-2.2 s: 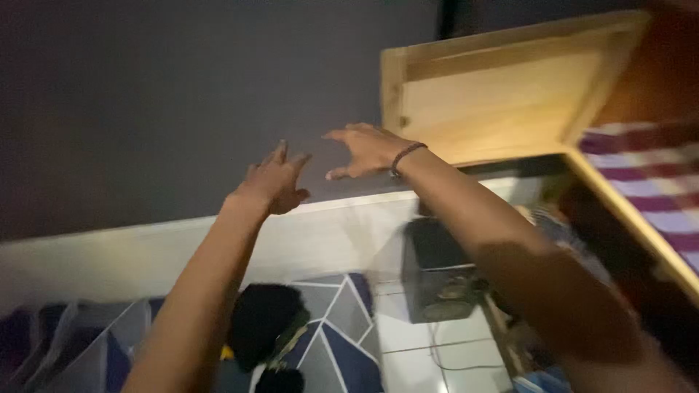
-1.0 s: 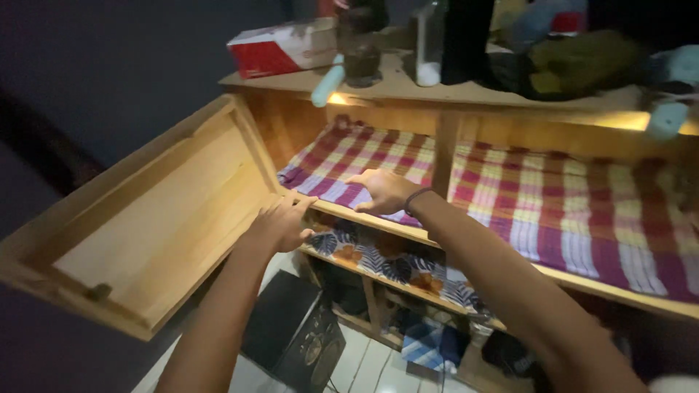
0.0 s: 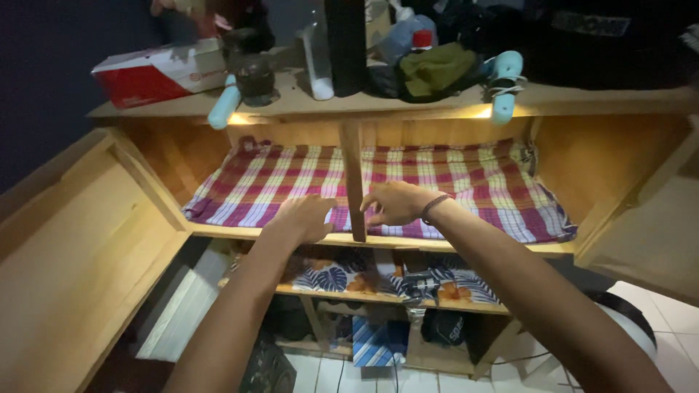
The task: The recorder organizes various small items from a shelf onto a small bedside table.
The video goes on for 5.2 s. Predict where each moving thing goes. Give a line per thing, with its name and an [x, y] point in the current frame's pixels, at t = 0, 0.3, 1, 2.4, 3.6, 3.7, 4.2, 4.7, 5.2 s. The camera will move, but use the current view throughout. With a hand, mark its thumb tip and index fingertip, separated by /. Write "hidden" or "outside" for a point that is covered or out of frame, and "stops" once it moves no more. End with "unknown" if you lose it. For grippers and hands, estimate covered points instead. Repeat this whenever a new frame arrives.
olive and dark grey cleaning cloth: [433, 73] [433, 73] [433, 73] [411, 50] [361, 256] [358, 253] [353, 250] [387, 252] [431, 251]
left hand: [331, 228]/[333, 207] [370, 156]/[363, 148] [375, 83]/[367, 51] [395, 61]/[378, 20] [328, 257]/[342, 230] [320, 259]/[332, 246] [348, 243]/[348, 217] [371, 248]/[371, 215] [417, 238]/[423, 198]
right hand: [368, 224]/[363, 212] [376, 164]/[379, 151] [419, 67]/[423, 27] [427, 59]/[435, 16] [374, 238]/[362, 228] [379, 231]/[369, 223] [354, 251]/[347, 222] [386, 244]/[381, 225] [420, 234]/[417, 232]

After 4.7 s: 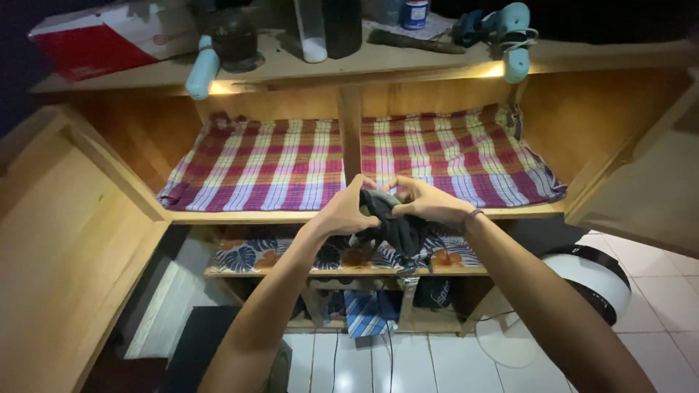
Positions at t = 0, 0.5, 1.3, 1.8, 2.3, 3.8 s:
olive and dark grey cleaning cloth: [393, 223] [436, 218] [298, 209] [244, 156] [244, 148] [244, 139]
left hand: [377, 220]/[373, 186] [422, 206]/[425, 164] [289, 204]/[271, 181] [213, 196]/[199, 176] [221, 202]/[208, 187] [220, 206]/[203, 195]
right hand: [393, 215]/[384, 196] [424, 202]/[419, 200] [296, 200]/[294, 193] [246, 152]/[255, 138] [259, 152]/[254, 133] [255, 148]/[260, 139]

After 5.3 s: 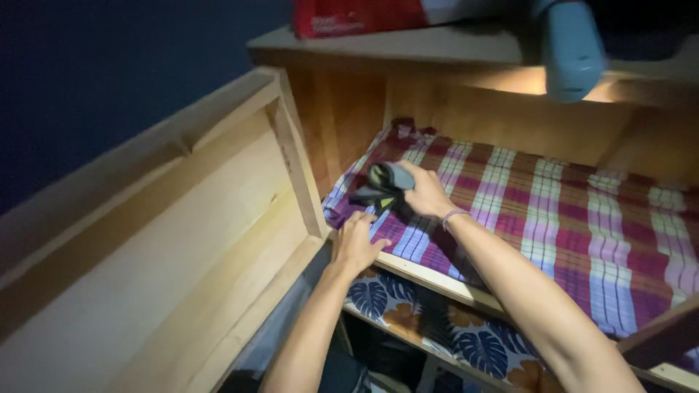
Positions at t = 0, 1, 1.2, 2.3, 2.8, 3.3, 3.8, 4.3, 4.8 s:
olive and dark grey cleaning cloth: [382, 186] [435, 186] [398, 228] [437, 170] [399, 166] [427, 213] [444, 250] outside outside
left hand: [388, 242]/[374, 219] [366, 217]/[366, 203] [366, 203]/[367, 194] [393, 225]/[379, 213] [392, 227]/[381, 210] [393, 229]/[390, 217] [393, 246]/[395, 228] [530, 285]/[517, 253] [610, 299]/[603, 273]
right hand: [401, 188]/[394, 164] [462, 195]/[454, 167] [428, 233]/[402, 209] [461, 181]/[453, 153] [425, 168]/[416, 145] [457, 223]/[437, 195] [476, 272]/[452, 238] outside outside

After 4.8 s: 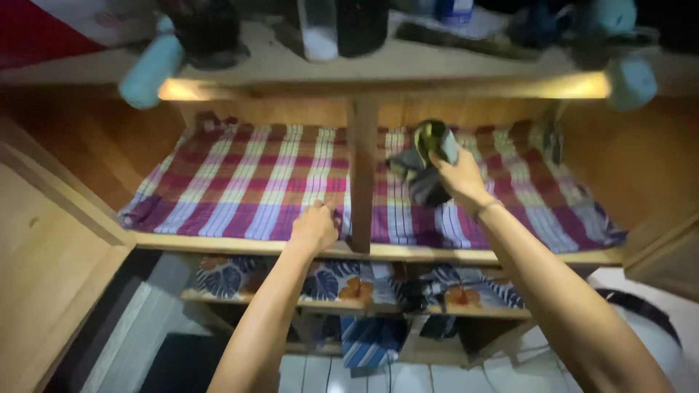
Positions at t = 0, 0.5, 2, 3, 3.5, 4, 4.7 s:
olive and dark grey cleaning cloth: [426, 162] [390, 194] [394, 172] [467, 171] [454, 204] [477, 176] [490, 164]
left hand: [335, 222]/[333, 206] [337, 230]/[337, 208] [344, 230]/[334, 211] [458, 259]/[451, 249] [431, 235]/[417, 204] [434, 236]/[415, 205] [427, 234]/[405, 209]
right hand: [432, 154]/[433, 145] [408, 205]/[393, 186] [415, 174]/[401, 160] [498, 176]/[490, 150] [478, 218]/[464, 191] [497, 180]/[488, 159] [499, 167]/[499, 148]

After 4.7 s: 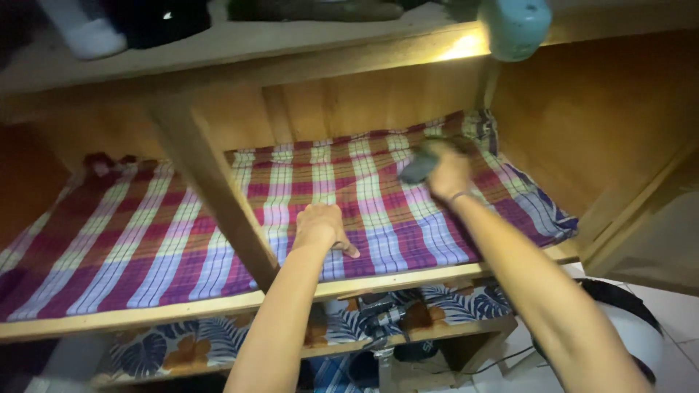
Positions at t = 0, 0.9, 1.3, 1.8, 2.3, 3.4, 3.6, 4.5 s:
olive and dark grey cleaning cloth: [422, 164] [419, 252] [426, 342] outside hidden outside outside hidden
left hand: [356, 259]/[329, 231] [362, 259]/[348, 225] [365, 298]/[377, 281] outside/[286, 335] unknown
right hand: [432, 165]/[428, 144] [450, 254]/[424, 232] [469, 339]/[431, 303] outside/[274, 343] unknown

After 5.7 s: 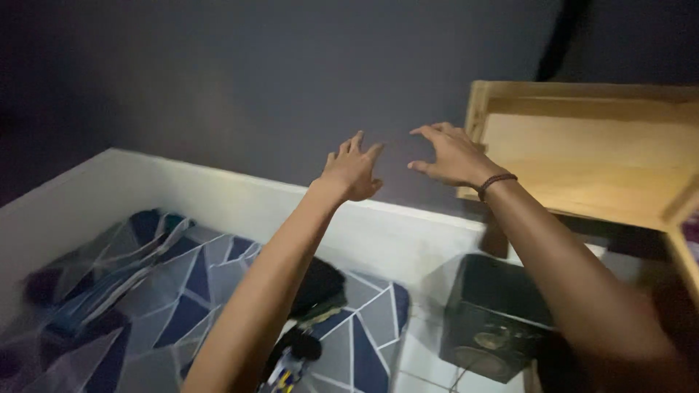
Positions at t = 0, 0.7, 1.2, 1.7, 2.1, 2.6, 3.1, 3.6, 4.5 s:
left hand: [377, 184]/[380, 144] [226, 259]/[220, 210] [148, 287]/[133, 233] outside outside outside outside outside outside
right hand: [410, 169]/[414, 134] [259, 231]/[257, 197] [179, 262]/[173, 223] outside outside outside outside outside outside

